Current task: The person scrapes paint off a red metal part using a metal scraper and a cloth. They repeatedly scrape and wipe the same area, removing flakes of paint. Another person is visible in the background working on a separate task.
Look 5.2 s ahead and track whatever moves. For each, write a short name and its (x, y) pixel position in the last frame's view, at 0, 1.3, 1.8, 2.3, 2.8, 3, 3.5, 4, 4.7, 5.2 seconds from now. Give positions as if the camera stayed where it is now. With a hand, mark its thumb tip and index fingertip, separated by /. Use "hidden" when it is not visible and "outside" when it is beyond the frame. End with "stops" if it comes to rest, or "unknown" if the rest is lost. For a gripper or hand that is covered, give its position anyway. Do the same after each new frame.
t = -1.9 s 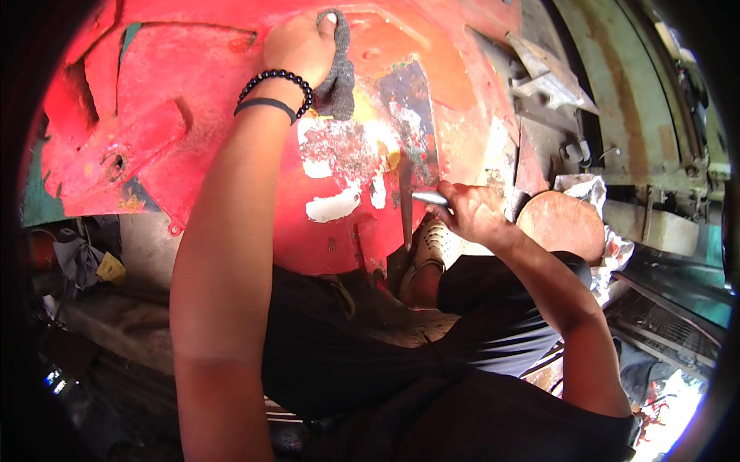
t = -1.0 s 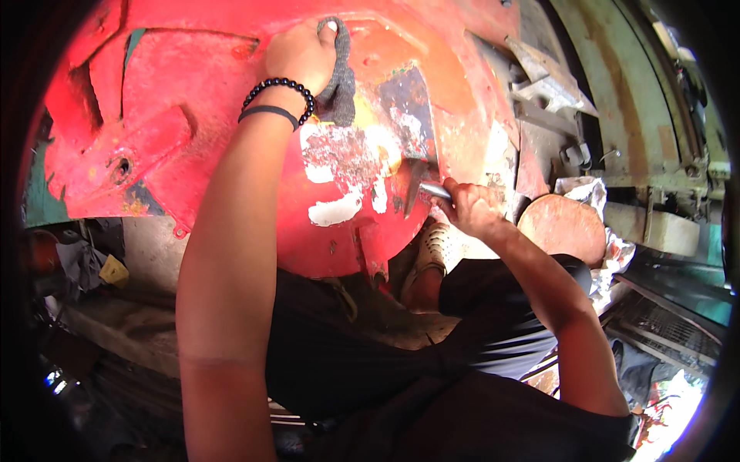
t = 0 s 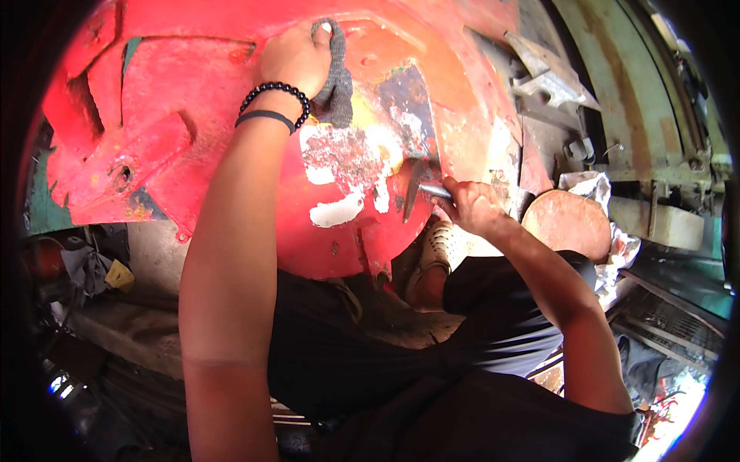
metal chipping hammer: (424, 188) (423, 188) (422, 191) (429, 195) (435, 238) (458, 220) (494, 194) (439, 234) (428, 135) (432, 153)
gray cloth: (338, 83) (337, 84) (337, 84) (339, 83) (341, 83) (339, 81) (316, 89) (319, 90) (334, 82) (350, 84)
left hand: (323, 25)/(309, 28) (321, 27)/(309, 30) (323, 25)/(309, 30) (325, 25)/(313, 29) (326, 25)/(311, 29) (326, 26)/(311, 30) (315, 37)/(292, 47) (319, 37)/(292, 48) (327, 38)/(309, 44) (336, 35)/(320, 39)
right hand: (436, 202)/(450, 191) (433, 202)/(448, 192) (435, 203)/(446, 190) (437, 210)/(450, 196) (451, 260)/(453, 250) (459, 249)/(463, 238) (475, 211)/(478, 213) (448, 254)/(449, 242) (429, 171)/(432, 160) (426, 176)/(430, 163)

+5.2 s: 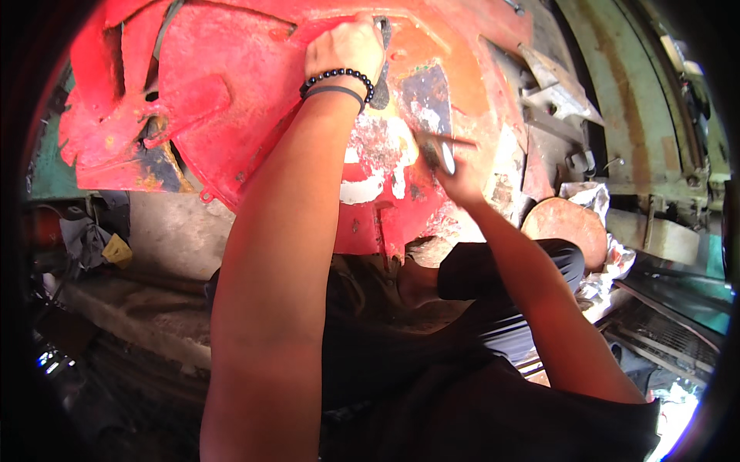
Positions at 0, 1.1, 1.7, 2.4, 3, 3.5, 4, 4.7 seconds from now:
metal chipping hammer: (445, 150) (470, 213) (427, 130) (428, 126) (470, 203) (426, 188) (442, 162) (436, 164)
right hand: (438, 171)/(442, 160) (479, 233)/(479, 227) (427, 155)/(429, 141) (423, 149)/(429, 136) (462, 218)/(469, 211) (441, 193)/(447, 190) (450, 182)/(454, 173) (448, 186)/(449, 170)

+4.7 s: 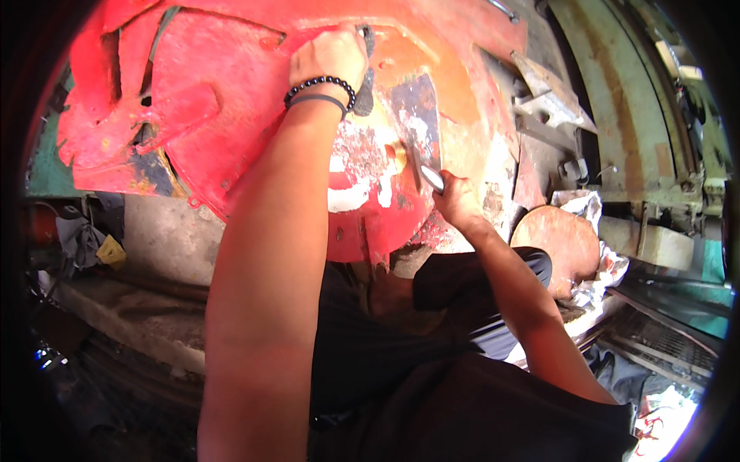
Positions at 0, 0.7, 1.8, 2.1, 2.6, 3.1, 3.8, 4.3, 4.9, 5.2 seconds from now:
metal chipping hammer: (424, 172) (419, 185) (425, 176) (422, 177) (422, 174) (425, 171) (427, 175) (440, 171) (449, 172) (450, 176)
right hand: (436, 194)/(438, 179) (438, 196)/(439, 186) (444, 190)/(444, 182) (443, 189)/(443, 182) (448, 184)/(448, 177) (454, 170)/(454, 168) (458, 177)/(457, 175) (447, 187)/(450, 181) stops

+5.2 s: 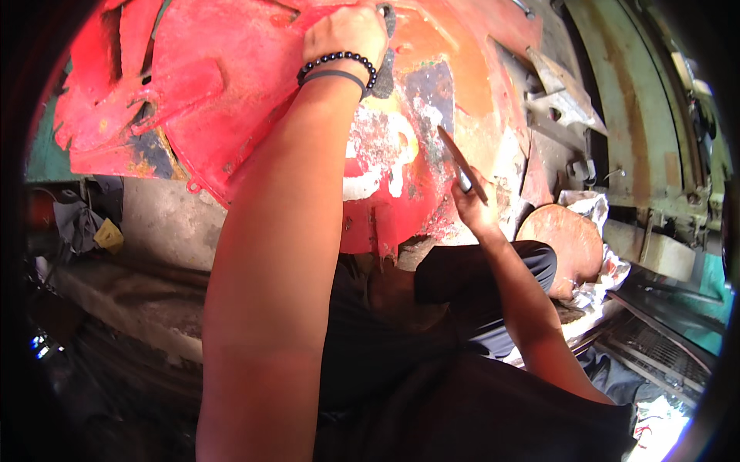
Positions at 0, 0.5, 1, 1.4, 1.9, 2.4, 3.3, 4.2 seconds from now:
metal chipping hammer: (462, 169) (450, 159) (475, 149) (466, 154) (446, 161) (455, 163) (449, 159) (444, 168)
right hand: (455, 181)/(459, 174) (450, 180)/(456, 168) (458, 163)/(463, 157) (453, 165)/(457, 155) (448, 180)/(454, 167) (449, 181)/(453, 169) (450, 179)/(455, 168) (436, 197)/(441, 198)

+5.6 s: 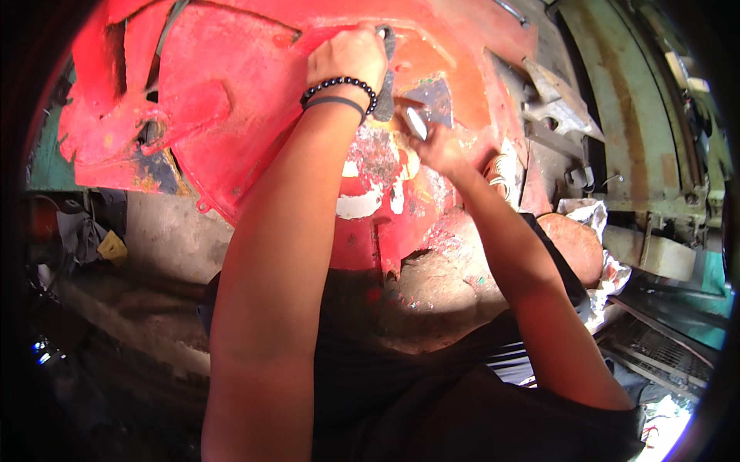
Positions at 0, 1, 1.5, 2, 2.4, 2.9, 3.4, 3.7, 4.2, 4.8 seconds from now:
metal chipping hammer: (413, 115) (480, 224) (467, 239) (458, 240) (463, 233) (470, 229) (470, 229) (460, 251) stops
gray cloth: (385, 83) (375, 82) stops
left hand: (379, 34)/(362, 35) (371, 32)/(351, 34) (369, 36)/(349, 38) stops
right hand: (410, 140)/(418, 132) (463, 233)/(470, 227) (465, 255)/(468, 250) (457, 250)/(460, 245) (458, 237)/(459, 235) (459, 230)/(463, 233) (460, 234)/(463, 232) (462, 265)/(466, 260) stops

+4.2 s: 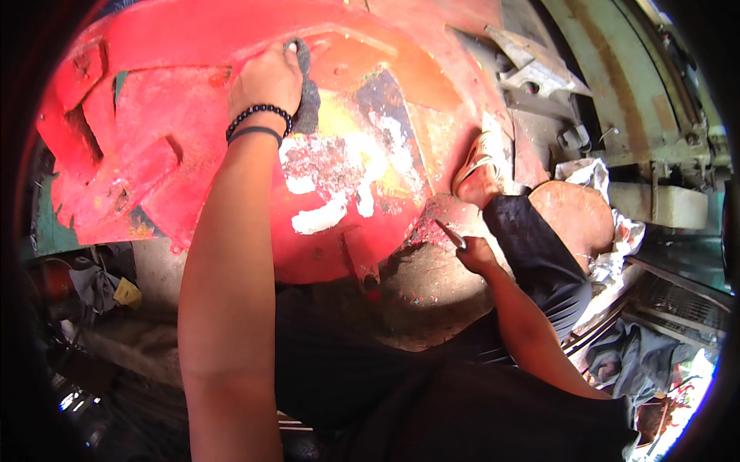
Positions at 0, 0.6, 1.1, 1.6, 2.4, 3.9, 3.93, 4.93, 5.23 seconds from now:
metal chipping hammer: (452, 236) (454, 234) (456, 214) (446, 205) (451, 206) (440, 185) (440, 186) (421, 177) (421, 173)
right hand: (456, 248)/(460, 246) (456, 249)/(459, 245) (454, 236)/(457, 227) (445, 227)/(448, 221) (450, 227)/(452, 220) (430, 200)/(435, 198) (429, 200)/(435, 197) (423, 193)/(427, 186) (421, 190)/(426, 185)

